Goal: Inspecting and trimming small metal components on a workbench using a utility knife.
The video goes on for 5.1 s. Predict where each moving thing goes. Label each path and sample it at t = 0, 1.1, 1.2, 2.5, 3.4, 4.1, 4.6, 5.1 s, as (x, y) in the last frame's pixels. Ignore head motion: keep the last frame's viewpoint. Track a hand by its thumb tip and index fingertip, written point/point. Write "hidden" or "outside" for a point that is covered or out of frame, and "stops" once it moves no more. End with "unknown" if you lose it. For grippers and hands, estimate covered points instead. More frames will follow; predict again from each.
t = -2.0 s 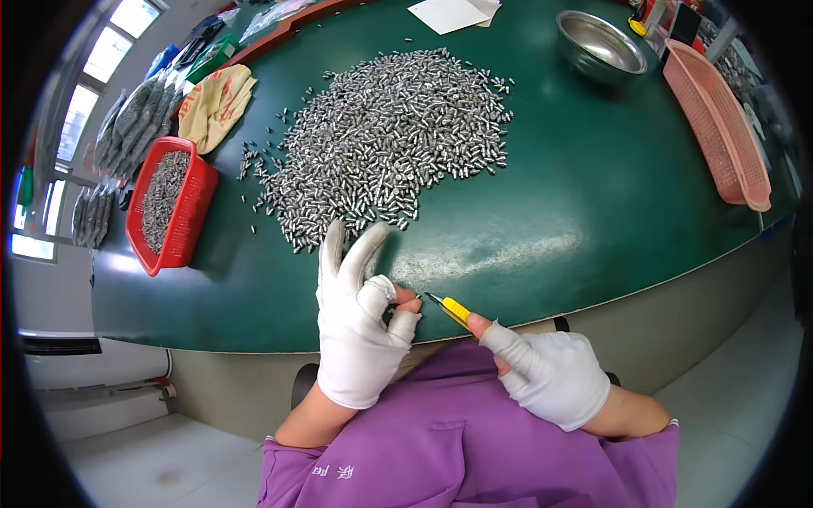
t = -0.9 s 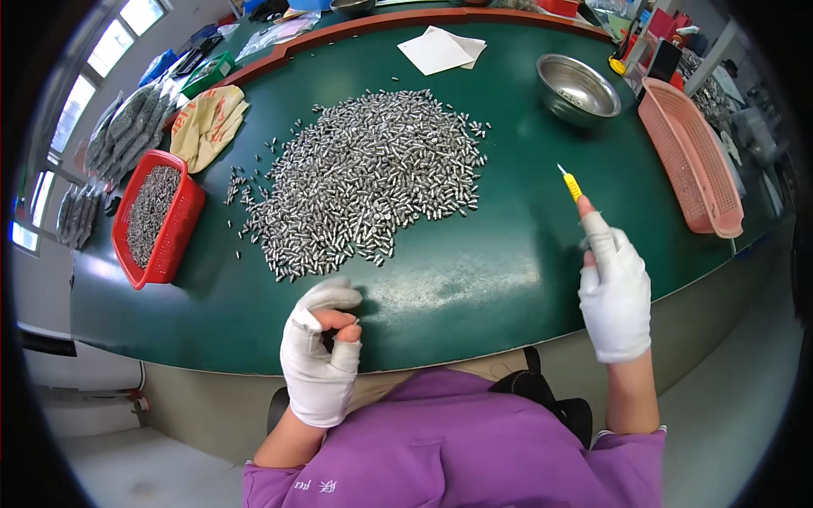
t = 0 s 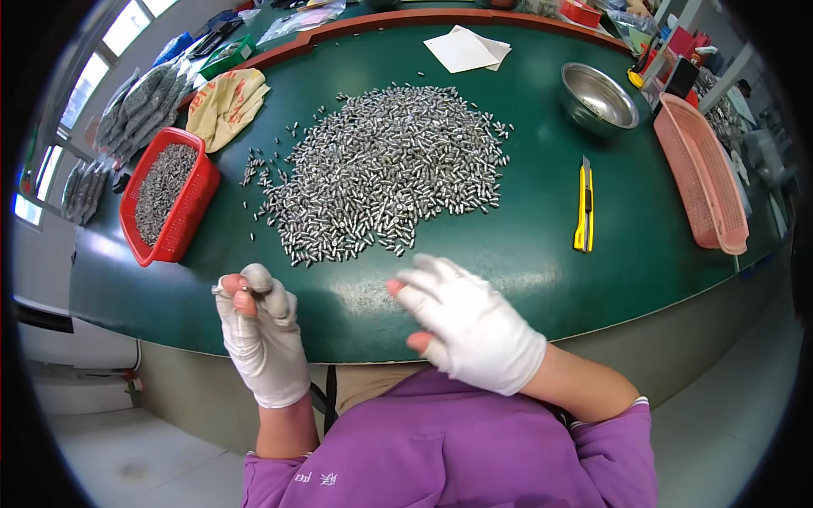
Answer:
left hand: (234, 297)/(236, 283) (362, 284)/(347, 279) (365, 284)/(350, 278) (390, 258)/(400, 255) (440, 269)/(440, 278) (412, 262)/(421, 264) (412, 264)/(421, 252) (430, 267)/(432, 268)
right hand: (415, 339)/(399, 285) (547, 128)/(550, 124) (535, 128)/(531, 124) (490, 232)/(487, 224) (451, 287)/(451, 263) (473, 225)/(468, 218) (464, 246)/(459, 235) (452, 271)/(451, 249)

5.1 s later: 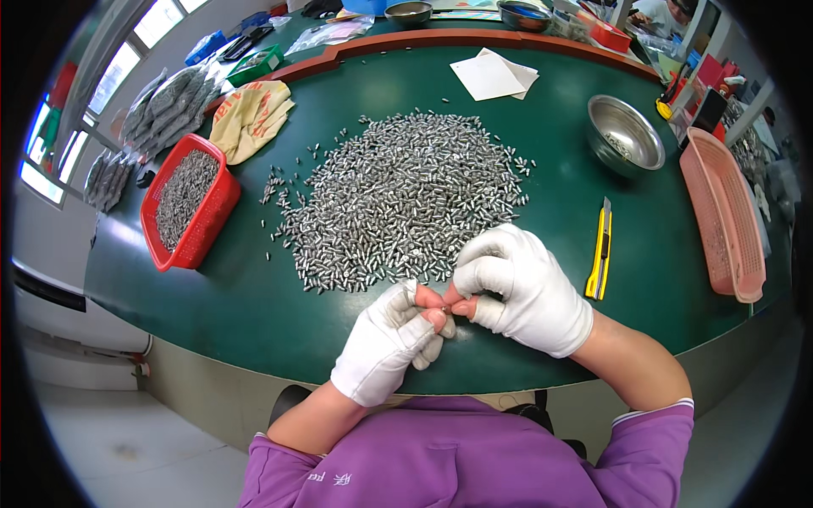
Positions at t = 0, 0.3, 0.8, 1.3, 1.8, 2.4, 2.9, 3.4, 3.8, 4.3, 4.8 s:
left hand: (437, 308)/(440, 308) (429, 304)/(436, 310) (423, 298)/(432, 303) (417, 294)/(427, 301) (423, 304)/(428, 297) (428, 302)/(438, 310) (423, 301)/(430, 298) (419, 306)/(430, 293) (434, 303)/(445, 304) (429, 299)/(435, 309) (417, 305)/(429, 294)
right hand: (459, 313)/(460, 292) (461, 315)/(456, 299) (494, 250)/(492, 240) (479, 281)/(476, 272) (473, 292)/(470, 278) (459, 309)/(460, 292) (480, 268)/(476, 260) (473, 285)/(471, 275) (456, 311)/(459, 292) (469, 296)/(467, 284) (486, 275)/(486, 263)

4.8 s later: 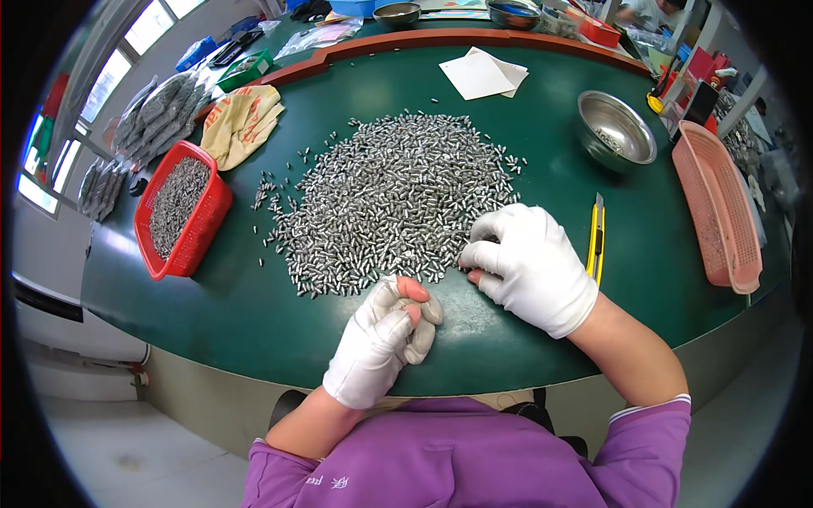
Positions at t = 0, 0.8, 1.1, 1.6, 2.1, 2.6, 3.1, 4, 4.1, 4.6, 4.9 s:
yellow utility knife: (596, 245) (596, 245) (596, 245) (596, 245) (596, 245) (591, 248) (611, 271) (454, 373) stops
small silver metal component: hidden hidden (440, 311) (437, 308) (443, 311) (428, 330) (426, 329) (424, 347) stops
left hand: (410, 307)/(422, 295) (411, 303)/(424, 298) (431, 310)/(442, 302) (423, 303)/(430, 308) (436, 311)/(433, 311) (425, 336)/(420, 332) (419, 337)/(415, 330) (411, 351)/(407, 349) stops
right hand: (478, 274)/(478, 263) (459, 288)/(466, 272) (441, 325)/(450, 291) (453, 318)/(449, 295) (460, 312)/(444, 297) (600, 226)/(608, 210) (613, 290)/(624, 259) (477, 422)/(464, 365) (477, 422)/(464, 365) (485, 421)/(463, 364) (488, 418)/(465, 364)

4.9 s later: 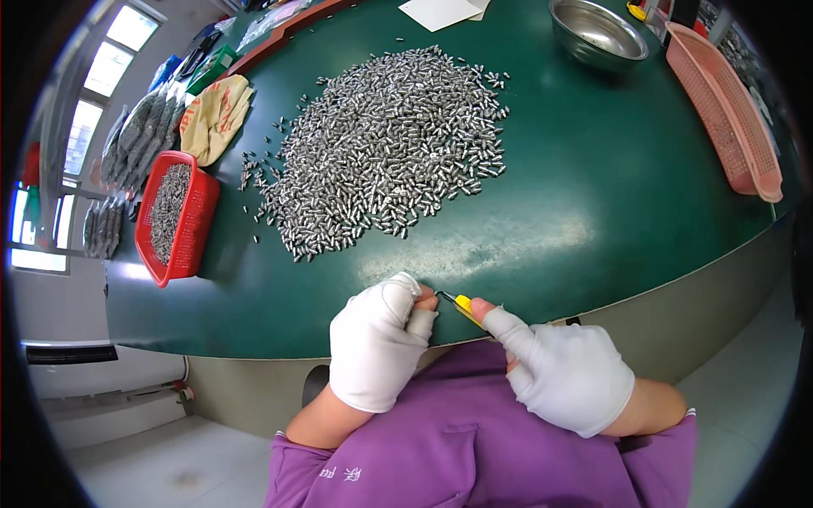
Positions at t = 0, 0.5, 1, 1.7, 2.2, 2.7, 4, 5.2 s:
yellow utility knife: (474, 312) (400, 293) (646, 163) (611, 168) (611, 168) (611, 168) (608, 168) (486, 306)
small silver metal component: (436, 293) (252, 288) (388, 269) hidden hidden hidden hidden hidden
small silver metal component: hidden hidden hidden hidden hidden (422, 244) (437, 276) (447, 281)
left hand: (421, 302)/(416, 300) (250, 292)/(254, 282) (384, 275)/(379, 262) (364, 235)/(374, 237) (386, 246)/(399, 228) (412, 242)/(416, 238) (431, 284)/(424, 278) (434, 287)/(432, 282)
right hand: (517, 363)/(481, 304) (413, 335)/(397, 331) (640, 188)/(642, 166) (473, 203)/(474, 196) (455, 205)/(446, 194) (430, 247)/(420, 228) (617, 186)/(630, 170) (520, 358)/(497, 294)

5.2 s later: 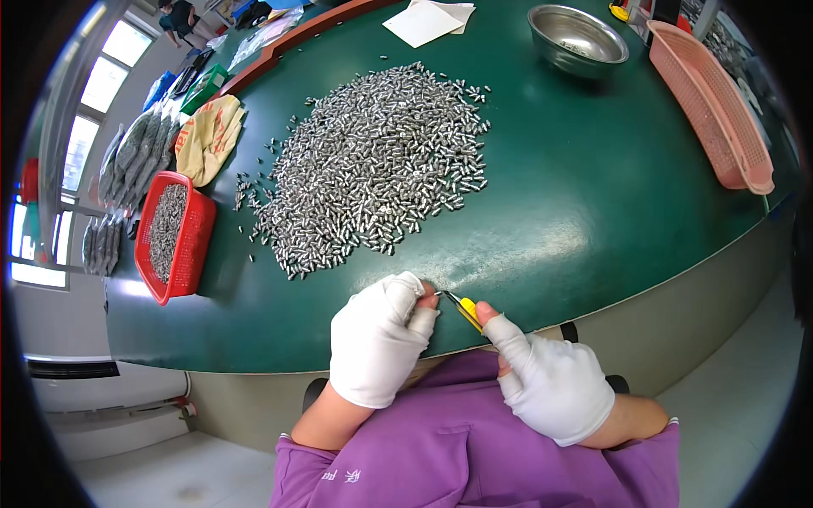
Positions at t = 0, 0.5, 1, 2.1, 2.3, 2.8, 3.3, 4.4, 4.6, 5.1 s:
yellow utility knife: (475, 316) (472, 315) (474, 314) (566, 163) (566, 163) (566, 163) (562, 147) (472, 324) stops
small silver metal component: hidden hidden hidden hidden hidden (442, 282) (432, 294) (434, 302) stops
left hand: (425, 299)/(422, 295) (426, 300)/(418, 302) (429, 304)/(421, 301) (377, 257)/(393, 241) (387, 265)/(396, 255) (437, 281)/(430, 273) (426, 306)/(421, 299) unknown
right hand: (511, 366)/(485, 304) (508, 367)/(482, 303) (516, 361)/(478, 305) (442, 213)/(445, 206) (449, 228)/(449, 221) (456, 280)/(451, 266) (571, 182)/(576, 135) (518, 373)/(477, 318) stops

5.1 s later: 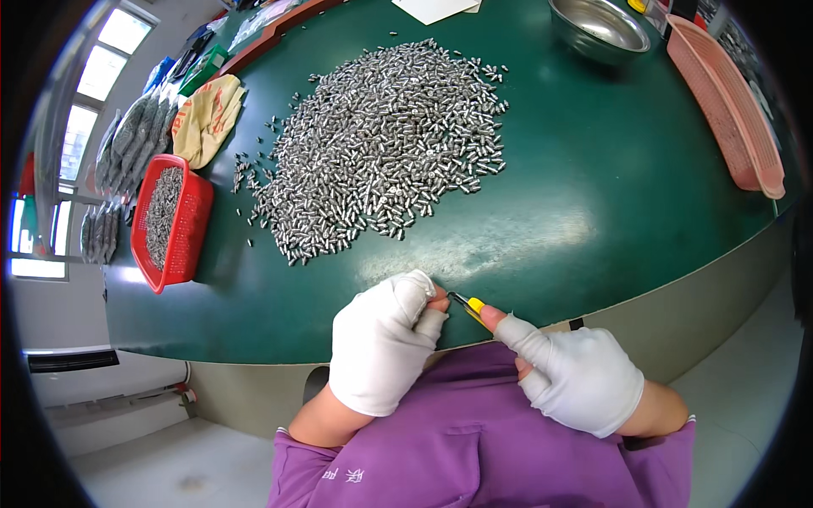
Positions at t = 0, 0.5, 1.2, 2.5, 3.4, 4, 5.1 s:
yellow utility knife: (485, 316) (581, 255) (637, 129) (617, 149) stops
small silver metal component: (447, 295) (415, 287) (309, 267) hidden hidden hidden hidden
small silver metal component: hidden hidden hidden (447, 225) (429, 235) hidden hidden
left hand: (431, 305)/(430, 300) (408, 296)/(402, 286) (292, 267)/(305, 269) (438, 239)/(442, 220) (421, 233)/(434, 240) (403, 240)/(419, 228) (406, 240)/(432, 234)
right hand: (529, 367)/(492, 305) (573, 309)/(581, 224) (632, 171)/(639, 151) (456, 221)/(444, 206) (475, 201)/(459, 191) (463, 217)/(453, 204) (469, 198)/(465, 189)

